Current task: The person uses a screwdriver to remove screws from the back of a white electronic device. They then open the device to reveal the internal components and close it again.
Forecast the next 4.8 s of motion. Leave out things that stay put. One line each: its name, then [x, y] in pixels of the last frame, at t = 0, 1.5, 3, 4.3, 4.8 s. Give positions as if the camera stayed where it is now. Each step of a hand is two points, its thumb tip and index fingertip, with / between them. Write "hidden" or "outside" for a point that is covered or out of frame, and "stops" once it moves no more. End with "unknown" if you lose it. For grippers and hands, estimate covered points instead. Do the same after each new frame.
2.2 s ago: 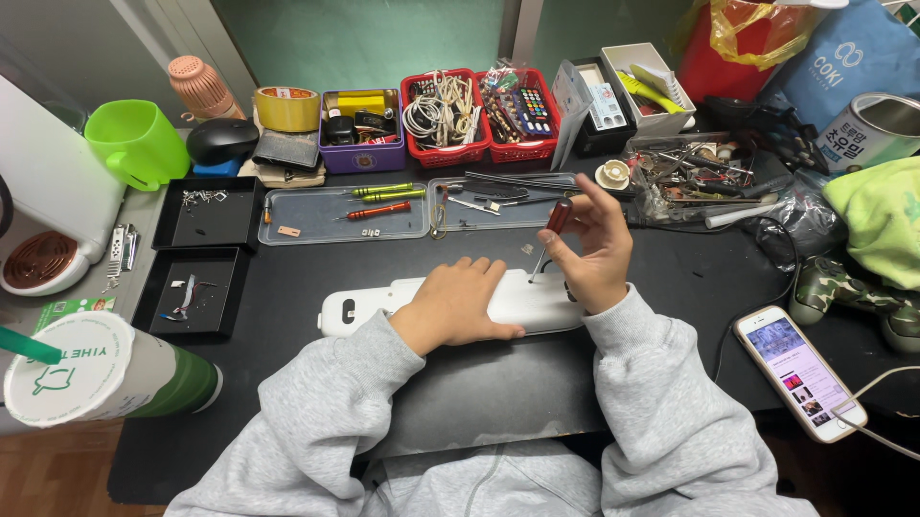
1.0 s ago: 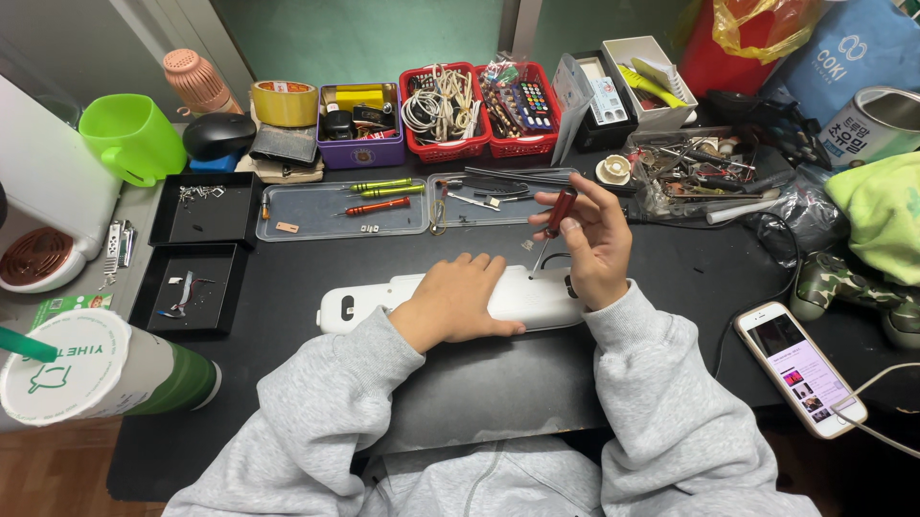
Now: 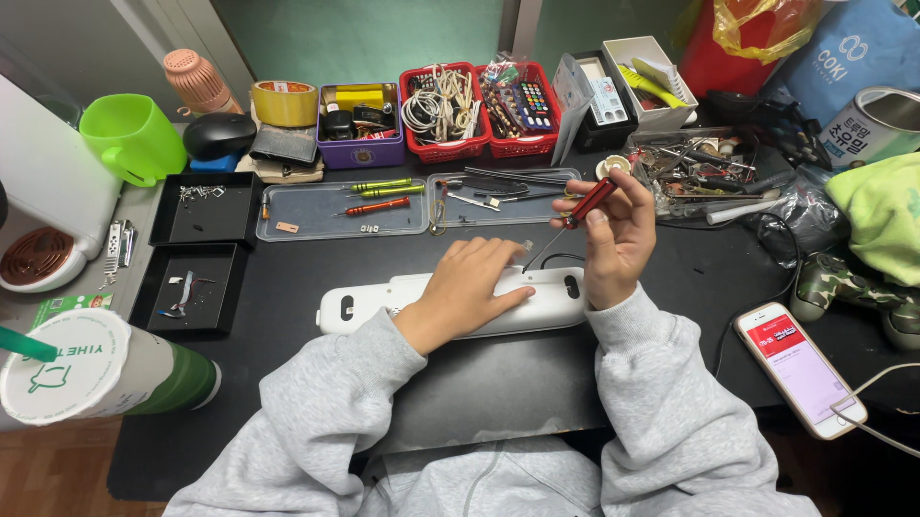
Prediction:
left hand: [525, 292]/[523, 253] [457, 215]/[464, 215] [454, 215]/[467, 216] [512, 319]/[508, 257] [515, 319]/[508, 255]
right hand: [595, 211]/[615, 172] [581, 215]/[596, 177] [571, 219]/[581, 183] [572, 215]/[588, 189] [571, 213]/[592, 188]

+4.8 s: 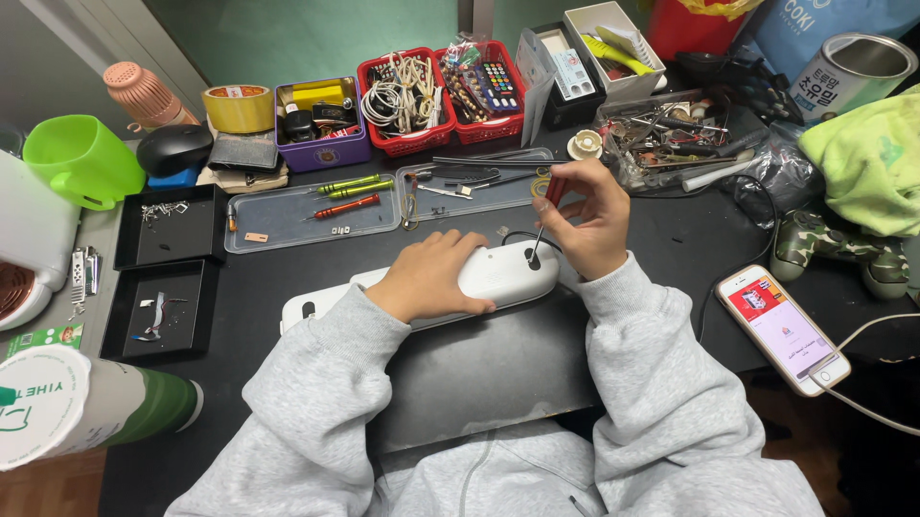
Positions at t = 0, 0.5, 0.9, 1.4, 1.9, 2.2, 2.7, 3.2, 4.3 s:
left hand: [494, 309]/[483, 244] [496, 310]/[484, 245] [572, 303]/[568, 261] [752, 371]/[783, 307] [784, 353]/[782, 290] [781, 356]/[780, 296] [787, 362]/[814, 286] [781, 369]/[799, 291] [456, 318]/[433, 261]

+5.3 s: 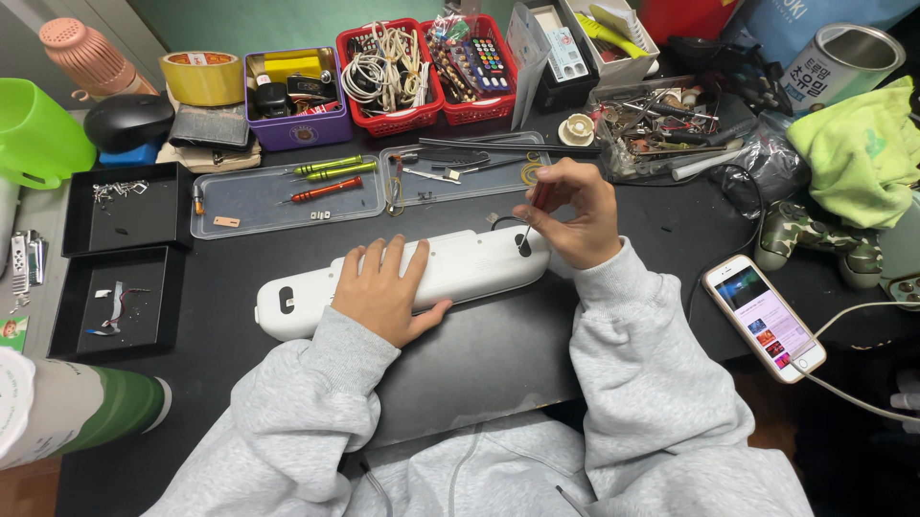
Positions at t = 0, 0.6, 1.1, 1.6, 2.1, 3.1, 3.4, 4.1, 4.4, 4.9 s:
right hand: [515, 209]/[539, 174] [516, 211]/[536, 177] [519, 212]/[538, 176] [524, 212]/[538, 180] [523, 216]/[529, 182] [536, 214]/[541, 172] [526, 207]/[545, 162] [552, 192]/[552, 152] [552, 196]/[552, 168] [531, 197]/[546, 158]

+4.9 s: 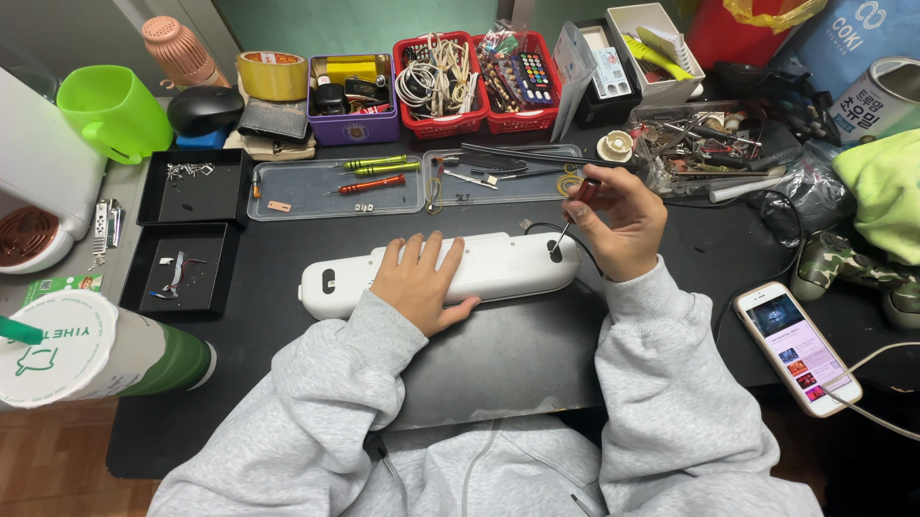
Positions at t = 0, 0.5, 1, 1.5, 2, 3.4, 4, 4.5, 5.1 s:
right hand: [567, 203]/[585, 167] [606, 197]/[600, 175] [568, 207]/[588, 162] [600, 196]/[595, 170] [582, 199]/[592, 159] [576, 202]/[601, 173] [594, 196]/[609, 149] [572, 197]/[594, 159] [593, 193]/[597, 158]

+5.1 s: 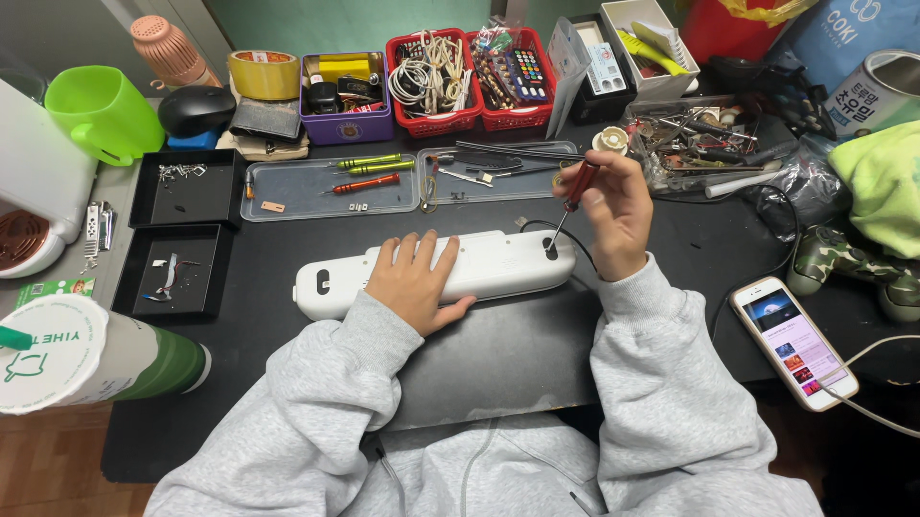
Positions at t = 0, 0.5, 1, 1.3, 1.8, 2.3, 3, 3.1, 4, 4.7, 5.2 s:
right hand: [588, 190]/[591, 154] [589, 188]/[594, 148] [573, 192]/[593, 145] [595, 187]/[593, 154] [590, 186]/[597, 146] [572, 190]/[593, 149] [568, 193]/[593, 152] [573, 192]/[593, 150] [589, 190]/[595, 146] [586, 192]/[594, 151] [575, 197]/[595, 150]

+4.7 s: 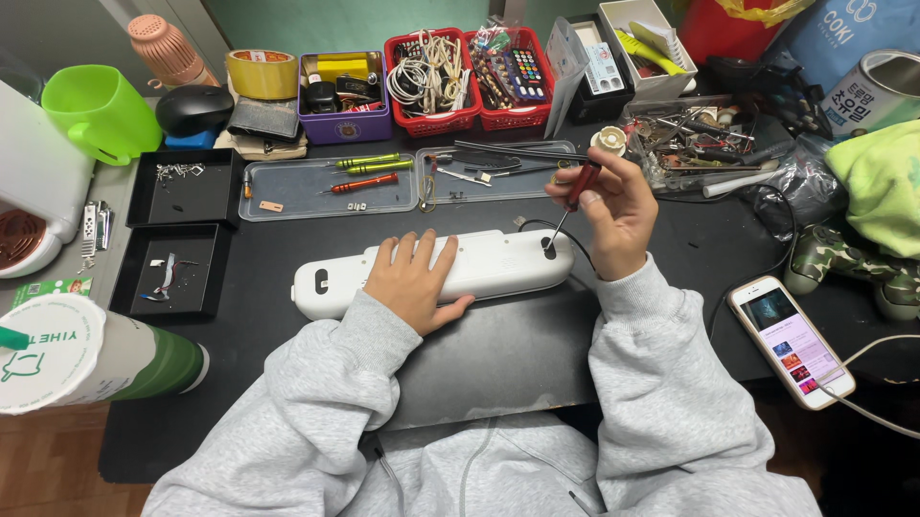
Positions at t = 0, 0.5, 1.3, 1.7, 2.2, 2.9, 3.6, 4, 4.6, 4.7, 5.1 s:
red-handled screwdriver: [571, 203] [570, 203] [574, 206] [584, 204] [568, 199] [529, 224] [563, 224] [570, 219] stops
left hand: [470, 302]/[454, 241] [471, 302]/[455, 242] [471, 302]/[455, 240] [471, 302]/[455, 242] [480, 300]/[457, 241] [472, 276]/[469, 271] [485, 280]/[482, 280] [458, 231]/[475, 221] [448, 182]/[471, 166] stops
right hand: [585, 192]/[593, 150] [574, 196]/[593, 149] [593, 195]/[595, 157] [608, 192]/[618, 152] [601, 191]/[621, 157] [557, 213]/[569, 179] [581, 198]/[590, 163] [590, 192]/[599, 158] stops

